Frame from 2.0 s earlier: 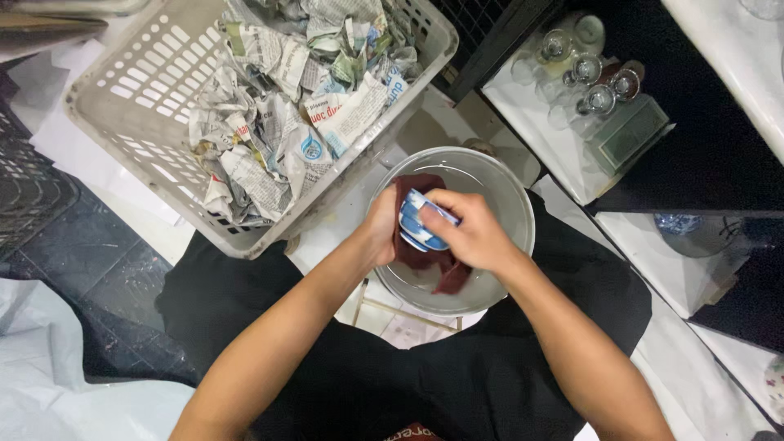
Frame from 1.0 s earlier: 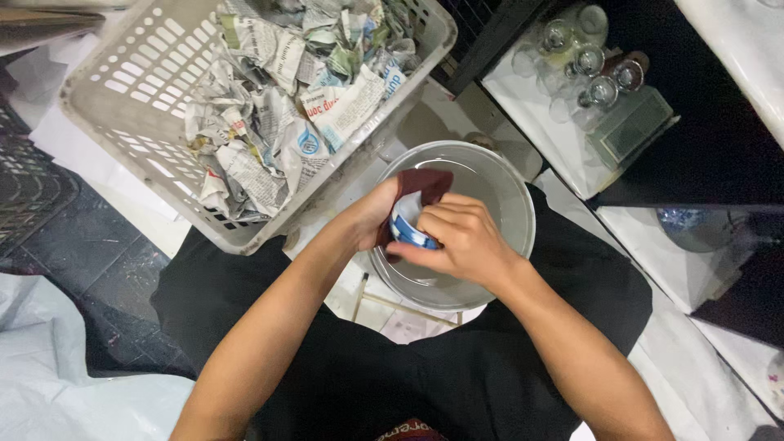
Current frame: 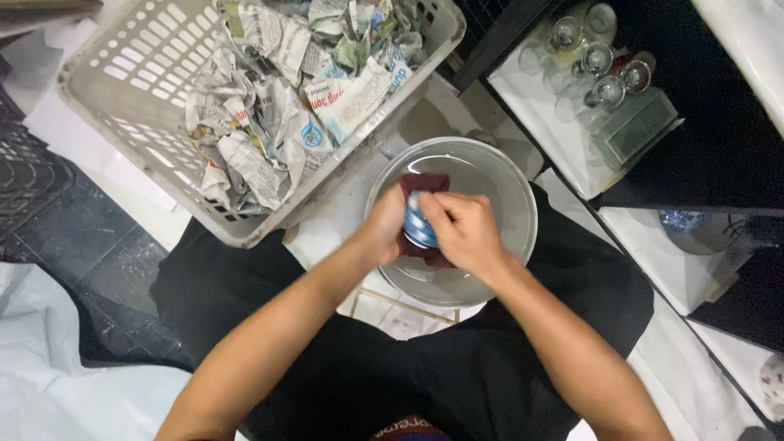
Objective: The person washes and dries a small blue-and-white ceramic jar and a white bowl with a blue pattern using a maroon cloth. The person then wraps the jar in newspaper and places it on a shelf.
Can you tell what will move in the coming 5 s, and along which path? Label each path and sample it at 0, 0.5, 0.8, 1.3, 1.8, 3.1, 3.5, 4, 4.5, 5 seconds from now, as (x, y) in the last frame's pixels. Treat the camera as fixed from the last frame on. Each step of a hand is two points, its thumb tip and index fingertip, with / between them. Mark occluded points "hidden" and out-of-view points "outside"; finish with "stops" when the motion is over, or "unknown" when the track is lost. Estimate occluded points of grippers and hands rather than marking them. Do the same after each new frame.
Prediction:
small blue-and-white checked ceramic jar: (420, 220) (421, 221) (419, 223) (418, 222) (425, 223) (421, 216) (418, 222) (421, 205) (479, 170) (458, 175)
maroon cloth: (419, 196) (416, 197) (412, 234) (409, 235) (418, 243) (419, 244) (414, 240) (403, 173) (407, 182) (409, 179)
left hand: (420, 183)/(442, 190) (431, 179)/(445, 195) (418, 174)/(439, 184) (429, 178)/(446, 209) (428, 177)/(442, 203) (420, 177)/(445, 206) (408, 173)/(438, 197) (399, 153)/(416, 154) (395, 166)/(414, 144) (428, 184)/(431, 137)
right hand: (426, 197)/(432, 214) (434, 196)/(435, 214) (425, 188)/(432, 214) (429, 194)/(432, 216) (449, 192)/(433, 209) (434, 178)/(426, 212) (416, 184)/(425, 210) (408, 239)/(422, 213) (509, 199)/(484, 140) (439, 219)/(440, 173)

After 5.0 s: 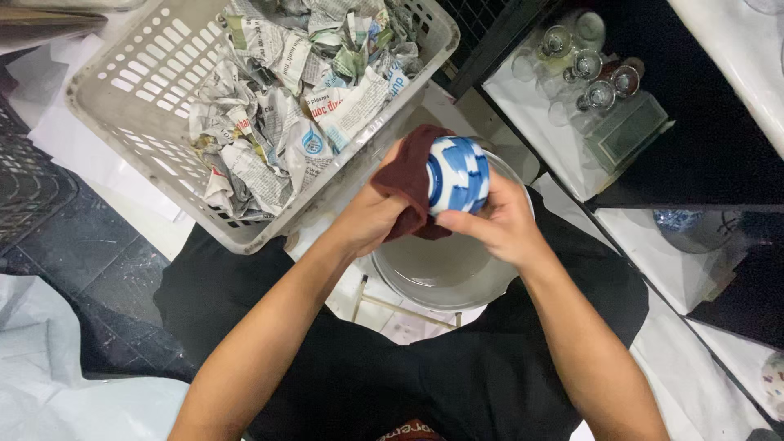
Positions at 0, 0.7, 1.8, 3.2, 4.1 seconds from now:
small blue-and-white checked ceramic jar: (456, 176) (396, 183) (442, 195) (462, 191) (469, 186)
maroon cloth: (408, 181) (417, 148) (408, 153) (416, 186) (376, 185)
left hand: (427, 186)/(429, 140) (364, 143)/(405, 137) (398, 154)/(437, 155) (434, 230)/(440, 214) (335, 156)/(380, 155)
right hand: (438, 220)/(439, 175) (396, 233)/(448, 148) (418, 227)/(466, 157) (442, 224)/(464, 147) (493, 220)/(470, 137)

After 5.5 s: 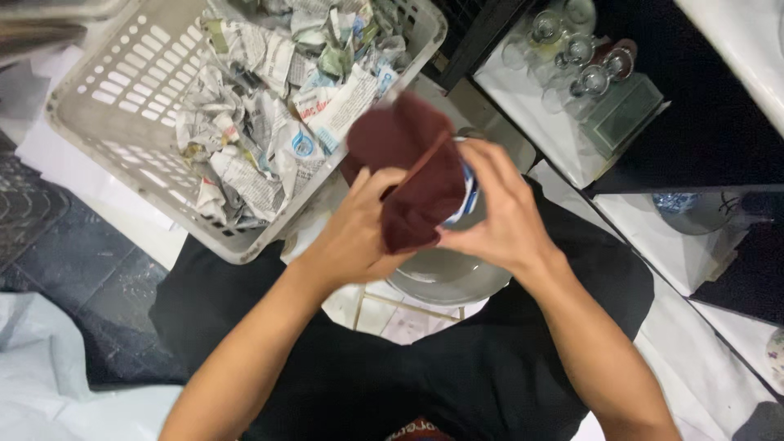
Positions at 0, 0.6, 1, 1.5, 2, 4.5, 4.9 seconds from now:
small blue-and-white checked ceramic jar: (463, 186) (440, 203) (503, 219) (767, 334) (672, 256) (710, 241) (710, 241)
maroon cloth: (408, 169) (408, 139) (404, 144) (433, 189) (399, 222) (415, 252) (423, 250)
left hand: (429, 245)/(433, 211) (399, 191)/(390, 138) (375, 137)/(412, 117) (407, 150)/(437, 146) (370, 181)/(404, 188) (407, 226)/(425, 231) (408, 220)/(426, 218)
right hand: (434, 231)/(457, 145) (418, 236)/(446, 158) (462, 273)/(516, 175) (747, 351)/(742, 309) (631, 255)/(693, 252) outside (638, 230)/(615, 228)

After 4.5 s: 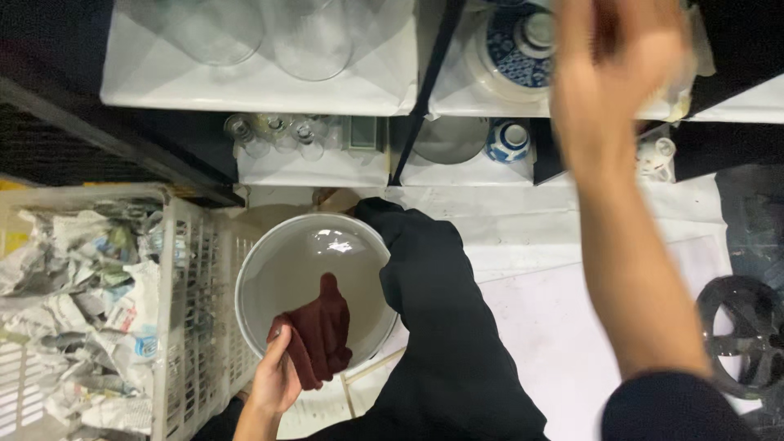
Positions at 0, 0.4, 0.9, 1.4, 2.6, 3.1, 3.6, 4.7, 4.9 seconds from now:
maroon cloth: (315, 336) (309, 334) (153, 348) (146, 361) stops
white bowl with blue pattern: (450, 138) (450, 138) (492, 140) (388, 255) (326, 265) (329, 267) (332, 266) (333, 293) (331, 291)
left hand: (283, 330)/(305, 316) (267, 334)/(290, 313) (124, 337)/(126, 329) (99, 350)/(59, 363) (319, 271)/(284, 278) (317, 282)/(313, 271) (325, 274)/(336, 266) (314, 271)/(321, 277) (308, 270)/(323, 276)
right hand: (587, 45)/(567, 79) (465, 157)/(461, 164) (506, 180)/(505, 182) (441, 244)/(442, 245) (348, 247)/(355, 246) (345, 248)/(351, 229) (320, 269)/(333, 233) (319, 290)/(320, 298) (316, 297)/(316, 302)

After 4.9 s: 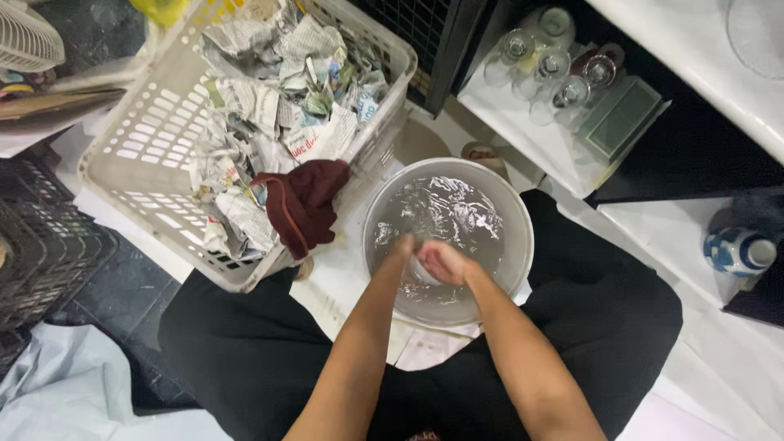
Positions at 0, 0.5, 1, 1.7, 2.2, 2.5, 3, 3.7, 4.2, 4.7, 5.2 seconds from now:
white bowl with blue pattern: (426, 260) (418, 255) (418, 254) (405, 252) (408, 246) (422, 248) (416, 256) (433, 250) (428, 251) (430, 244) (429, 244)
left hand: (419, 226)/(418, 238) (419, 235)/(416, 242) (412, 229)/(416, 237) (399, 216)/(406, 230) (406, 219)/(402, 230) (417, 228)/(416, 233) (423, 227)/(408, 235) (409, 215)/(396, 233) (417, 216)/(395, 239) (413, 217)/(386, 234) (430, 224)/(400, 222)
right hand: (410, 254)/(401, 255) (412, 272)/(418, 267) (417, 277)/(410, 270) (412, 266)/(413, 256) (406, 262)/(406, 258) (409, 265)/(410, 249) (401, 253)/(409, 244) (459, 214)/(454, 236) (440, 224)/(459, 239) (440, 223)/(454, 227) (436, 225)/(434, 227)

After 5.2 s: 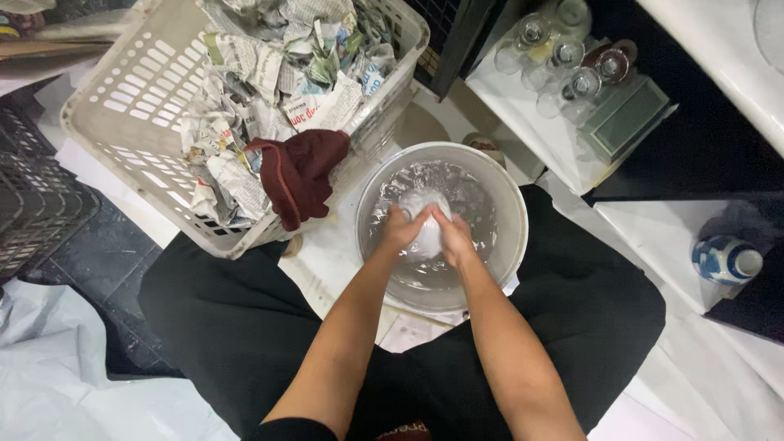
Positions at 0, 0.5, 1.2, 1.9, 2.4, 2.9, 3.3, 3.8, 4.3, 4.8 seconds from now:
white bowl with blue pattern: (424, 224) (421, 225) (422, 220) (449, 215) (439, 211) (424, 206) (413, 205) (435, 220) (432, 230) (430, 232)
left hand: (426, 204)/(396, 201) (405, 212)/(401, 212) (411, 211)/(402, 209) (424, 223)/(425, 193) (414, 214)/(412, 194) (408, 214)/(382, 198) (438, 226)/(419, 204) (445, 249)/(448, 232) (422, 193)/(416, 212) (421, 197)/(397, 204)
right hand: (433, 205)/(431, 207) (419, 219)/(415, 209) (413, 234)/(405, 235) (427, 226)/(419, 210) (443, 217)/(460, 206) (449, 200)/(456, 193) (435, 203)/(440, 189) (459, 195)/(441, 211) (458, 207)/(439, 216) (448, 199)/(458, 218)

